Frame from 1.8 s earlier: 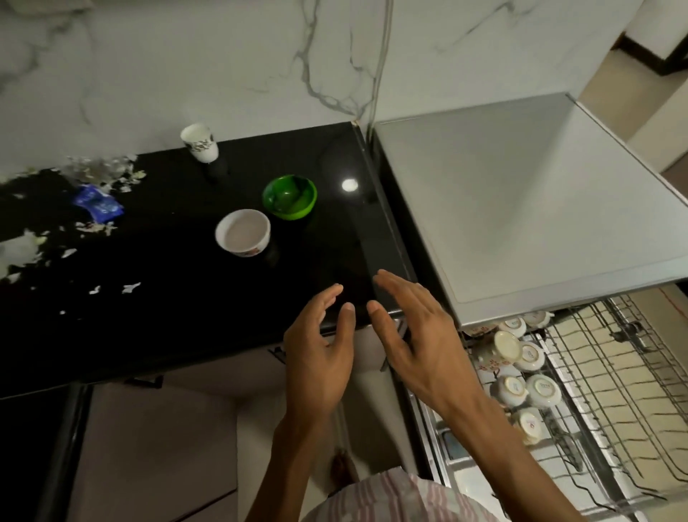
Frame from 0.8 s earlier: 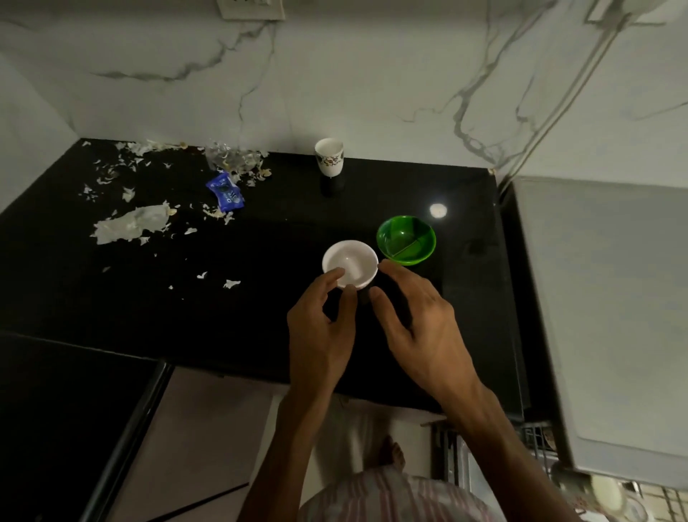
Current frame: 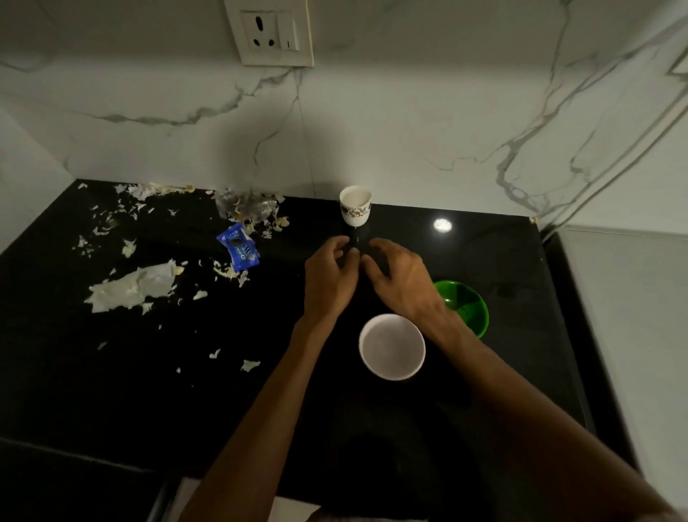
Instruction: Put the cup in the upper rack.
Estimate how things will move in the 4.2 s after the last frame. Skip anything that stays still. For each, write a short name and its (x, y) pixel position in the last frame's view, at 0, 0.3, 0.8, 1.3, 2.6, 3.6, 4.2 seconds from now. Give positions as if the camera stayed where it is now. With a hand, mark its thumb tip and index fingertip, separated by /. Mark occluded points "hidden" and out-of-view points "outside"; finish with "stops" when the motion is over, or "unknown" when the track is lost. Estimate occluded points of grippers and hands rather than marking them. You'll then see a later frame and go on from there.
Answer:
white floral cup: (355, 206) (355, 205) (357, 208) (370, 257) (496, 494) outside outside
left hand: (352, 246)/(344, 234) (339, 214)/(336, 208) (343, 218)/(345, 199) (380, 282)/(360, 230) outside/(485, 477) outside outside
right hand: (363, 257)/(370, 243) (356, 226)/(363, 210) (359, 217)/(365, 210) (377, 264)/(376, 252) outside outside outside

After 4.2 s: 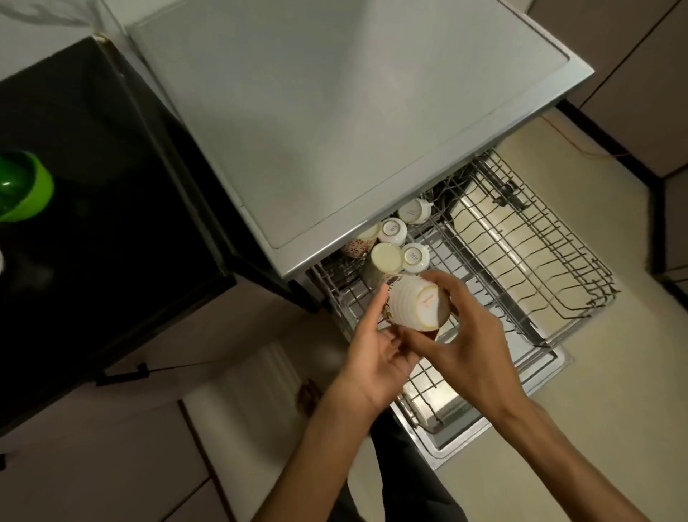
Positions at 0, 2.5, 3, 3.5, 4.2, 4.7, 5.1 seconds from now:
white floral cup: (416, 302) hidden (428, 231) stops

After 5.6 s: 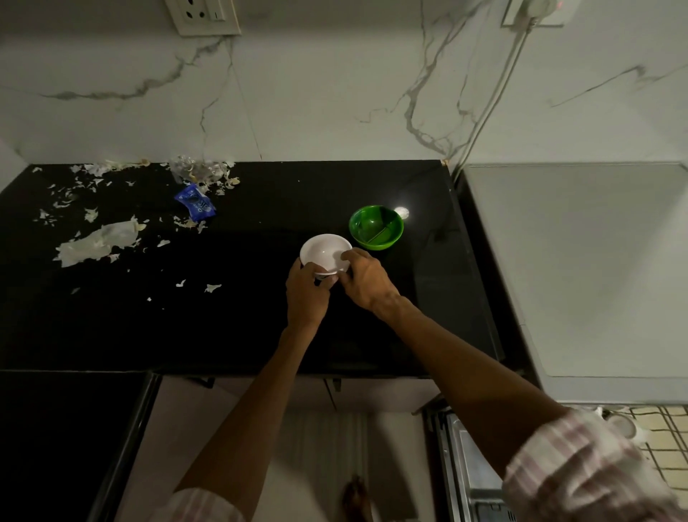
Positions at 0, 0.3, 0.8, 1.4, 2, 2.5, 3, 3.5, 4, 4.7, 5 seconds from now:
white floral bowl: (326, 255) (347, 270) (433, 313) (608, 464) outside outside (669, 469) (651, 468) (640, 467) (651, 479) (651, 479)
left hand: (336, 277)/(325, 272) (344, 284)/(338, 285) (411, 329)/(423, 327) (581, 465)/(599, 479) outside/(653, 509) outside (668, 480)/(666, 469) (658, 480)/(656, 467) (647, 487)/(649, 475) (687, 476)/(676, 453) (668, 461)/(662, 439)
right hand: (342, 274)/(345, 256) (356, 287)/(362, 254) (430, 358)/(459, 292) (587, 511)/(641, 428) outside outside (654, 490)/(684, 450) (637, 485)/(657, 447) (631, 486)/(648, 450) (681, 486)/outside outside

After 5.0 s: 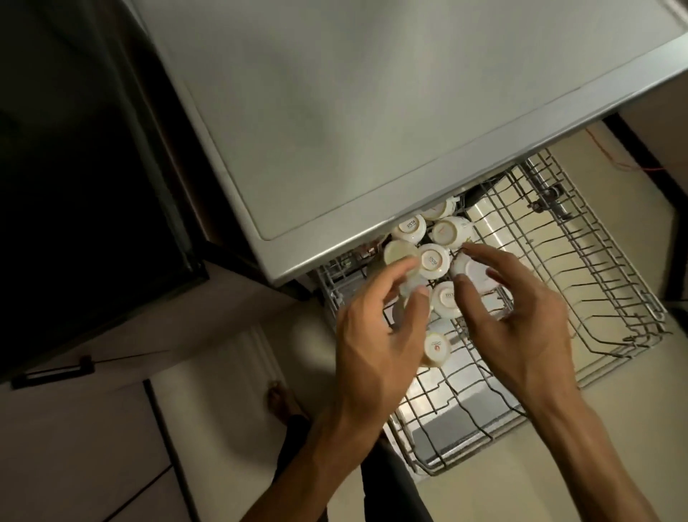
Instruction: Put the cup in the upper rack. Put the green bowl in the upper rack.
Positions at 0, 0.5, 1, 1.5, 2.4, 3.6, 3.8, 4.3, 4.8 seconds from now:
green bowl: outside outside outside outside outside (473, 386) (507, 364) (499, 318) (487, 315)
left hand: (417, 289)/(414, 259) (161, 270)/(154, 231) outside outside outside (456, 398)/(466, 413) (492, 375)/(494, 367) (498, 332)/(504, 330) (491, 331)/(493, 327)
right hand: (456, 278)/(463, 243) (249, 267)/(262, 211) outside outside outside (447, 442)/(498, 353) (478, 410)/(524, 335) (485, 355)/(505, 297) (480, 347)/(494, 295)

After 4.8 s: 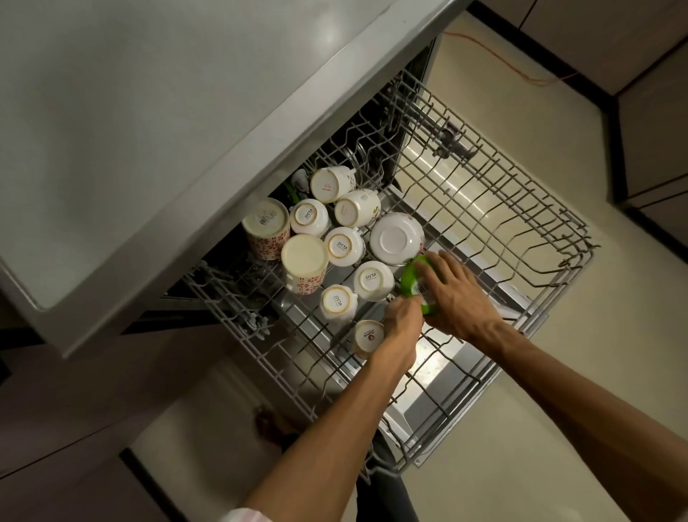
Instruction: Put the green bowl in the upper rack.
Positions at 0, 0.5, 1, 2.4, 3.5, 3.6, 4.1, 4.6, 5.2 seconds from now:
green bowl: (419, 283) (424, 284) (433, 280) stops
upper wire dishwasher rack: (389, 258) (389, 258) (389, 258) (389, 258) (389, 258) (389, 258) (400, 261) (377, 233) (329, 191)
left hand: (422, 301)/(424, 296) (420, 304)/(428, 304) (378, 352)/(365, 317) outside (578, 454)/(564, 443) (558, 433)/(550, 434) (457, 375)/(451, 370) (448, 366)/(437, 343) (364, 306)/(366, 281)
right hand: (418, 320)/(417, 261) (421, 321)/(422, 257) (407, 367)/(420, 317) outside (632, 413)/(600, 393) (604, 387)/(573, 376) (532, 332)/(517, 335) (498, 294)/(486, 309) (422, 243)/(415, 247)

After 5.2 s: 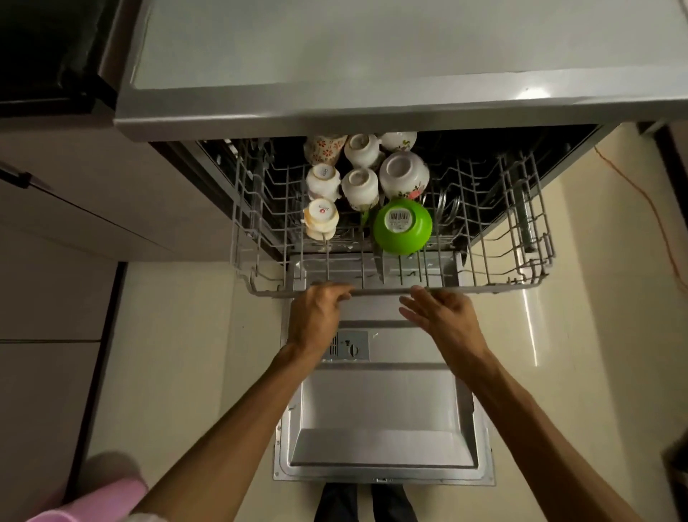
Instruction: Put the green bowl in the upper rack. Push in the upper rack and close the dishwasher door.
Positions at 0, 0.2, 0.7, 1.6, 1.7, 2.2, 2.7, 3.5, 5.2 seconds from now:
upper wire dishwasher rack: (391, 199) (389, 179) (386, 167) (386, 164) stops
steel dishwasher door: (383, 366) (383, 366) (383, 366) (383, 366) (383, 366) (383, 366) (383, 366) (384, 351) hidden
left hand: (334, 297)/(351, 281) (328, 258)/(347, 241) (336, 221)/(352, 207) (340, 212)/(352, 207) (342, 212)/(353, 206) (334, 386)/(331, 374) (363, 475)/(361, 480) (353, 475)/(354, 463) unknown
right hand: (414, 288)/(409, 289) (422, 250)/(415, 254) (421, 211)/(414, 217) (422, 208)/(411, 214) (422, 208)/(412, 213) (432, 361)/(427, 375) (412, 464)/(413, 484) (403, 451)/(402, 447) unknown

